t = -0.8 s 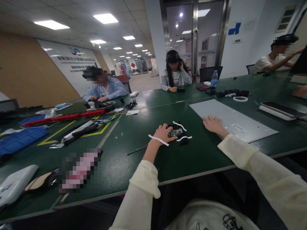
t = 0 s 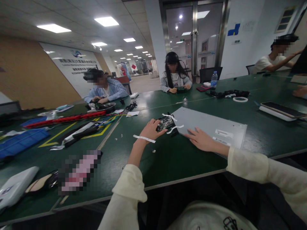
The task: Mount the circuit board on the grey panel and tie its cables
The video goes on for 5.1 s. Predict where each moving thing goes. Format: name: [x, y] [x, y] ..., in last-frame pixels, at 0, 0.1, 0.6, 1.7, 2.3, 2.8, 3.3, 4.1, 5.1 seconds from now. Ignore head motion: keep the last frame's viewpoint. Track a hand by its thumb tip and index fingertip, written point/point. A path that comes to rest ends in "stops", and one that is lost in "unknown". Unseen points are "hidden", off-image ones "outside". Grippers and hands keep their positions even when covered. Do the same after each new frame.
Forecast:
grey flat panel: [207, 130] [202, 132] [186, 143] [179, 144] stops
circuit board in black bracket with cables: [166, 124] [166, 122] [167, 122] [179, 133] [179, 135] [179, 134] [180, 134] [182, 134] [182, 133]
white tie strip: [144, 138] [144, 137] [145, 137] [160, 143] [161, 144] [162, 144] [162, 142] [170, 136] [170, 136]
left hand: [166, 130]/[162, 125] [165, 129]/[161, 124] [168, 129]/[163, 122] [179, 139]/[174, 132] [180, 141]/[174, 133] [180, 140]/[175, 132] [176, 130]/[175, 127] [180, 129]/[182, 127] [180, 129]/[181, 127]
right hand: [190, 140]/[185, 134] [188, 145]/[182, 139] [190, 166]/[178, 164] [206, 130]/[204, 125] [207, 130]/[203, 125] unknown

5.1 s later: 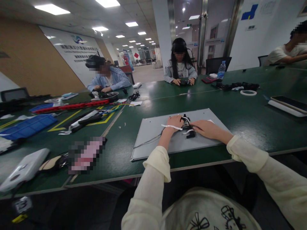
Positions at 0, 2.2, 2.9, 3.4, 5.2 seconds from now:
white tie strip: [172, 127] [181, 128] [157, 137] [157, 133] [157, 133]
left hand: [182, 120]/[183, 118] [184, 134]/[183, 131] [160, 140]/[156, 139] [155, 137]/[159, 136] [156, 137]/[158, 132]
right hand: [194, 128]/[190, 125] [185, 129]/[182, 129] [186, 126]/[183, 125] [184, 120]/[180, 119] unknown

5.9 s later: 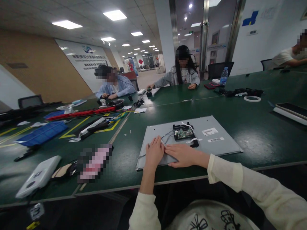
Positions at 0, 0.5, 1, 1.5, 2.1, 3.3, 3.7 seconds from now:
grey flat panel: [186, 141] [186, 141] [186, 141] [187, 141] [219, 132] [249, 126] [254, 125]
circuit board in black bracket with cables: [184, 133] [184, 133] [184, 133] [186, 133] [211, 121] [241, 117] [246, 116]
white tie strip: [163, 143] [164, 145] [162, 141] [164, 141] [190, 118] [218, 111] [224, 110]
left hand: [162, 144]/[162, 138] [162, 144]/[162, 138] [163, 143]/[161, 136] [157, 142]/[153, 134] [164, 145]/[162, 138] [167, 148]/[166, 141] [167, 149]/[165, 141]
right hand: [169, 166]/[164, 151] [170, 166]/[166, 156] [172, 165]/[165, 156] [172, 163]/[166, 151] [186, 130]/[185, 125] [214, 120]/[215, 116] [217, 117]/[220, 113]

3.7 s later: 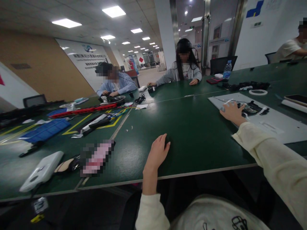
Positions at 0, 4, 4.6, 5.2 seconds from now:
circuit board in black bracket with cables: [252, 109] [254, 95] [208, 107] [192, 128]
white tie strip: [228, 102] [233, 91] [186, 121] [177, 125]
left hand: [169, 142]/[167, 134] [169, 143]/[170, 136] [169, 142]/[170, 136] [151, 135]/[152, 129]
right hand: [221, 110]/[224, 106] [256, 100]/[261, 99] [216, 108]/[216, 108] [197, 124]/[194, 122]

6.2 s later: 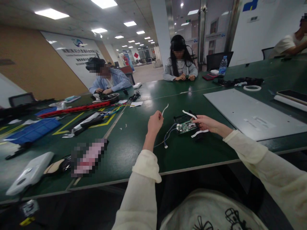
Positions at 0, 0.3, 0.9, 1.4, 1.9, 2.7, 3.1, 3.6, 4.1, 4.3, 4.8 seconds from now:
grey flat panel: [253, 113] [253, 113] [253, 113] [253, 113] [253, 113] [253, 113] [253, 113] [254, 113] [249, 114] [244, 114] [227, 118]
circuit board in black bracket with cables: [187, 126] [187, 125] [188, 126] [186, 128] [186, 128] [186, 126] [186, 126] [186, 126] [185, 119] [184, 117] [183, 112]
white tie strip: [165, 109] [176, 117] [176, 117] [179, 115] [167, 116] [167, 133] [167, 134] [166, 133] [164, 131] [162, 131] [159, 128]
left hand: [163, 117]/[164, 116] [171, 116]/[173, 115] [171, 116]/[173, 116] [172, 113]/[174, 113] [168, 115]/[161, 105] [185, 130]/[182, 117] [185, 136]/[182, 117] [184, 132]/[181, 117] [182, 127]/[178, 114] [181, 125]/[176, 112] [179, 121]/[173, 107]
right hand: [192, 123]/[191, 121] [193, 122]/[192, 120] [192, 122]/[191, 120] [188, 116]/[186, 115] [169, 119]/[170, 123] [197, 105]/[197, 105] [217, 108]/[222, 107] [215, 109]/[220, 107] [210, 111]/[215, 108] [208, 113]/[212, 109] [196, 126]/[198, 117]

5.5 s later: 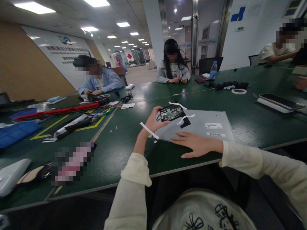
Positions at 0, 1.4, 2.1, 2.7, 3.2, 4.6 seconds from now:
grey flat panel: [194, 128] [178, 133] [177, 133] [177, 134] stops
circuit board in black bracket with cables: [172, 113] [175, 125] [175, 127] [176, 126] [178, 125] [179, 126]
white tie strip: [149, 130] [155, 134] [155, 137] [158, 134] [168, 127] [171, 130]
left hand: [169, 123]/[163, 109] [173, 133]/[169, 120] [173, 136]/[167, 119] [173, 135]/[167, 118] [175, 118]/[176, 115] [175, 122]/[176, 120]
right hand: [183, 159]/[172, 142] [198, 125]/[196, 118] [196, 125]/[192, 118] [196, 124]/[192, 118] [196, 124]/[193, 118] [185, 121]/[184, 121]

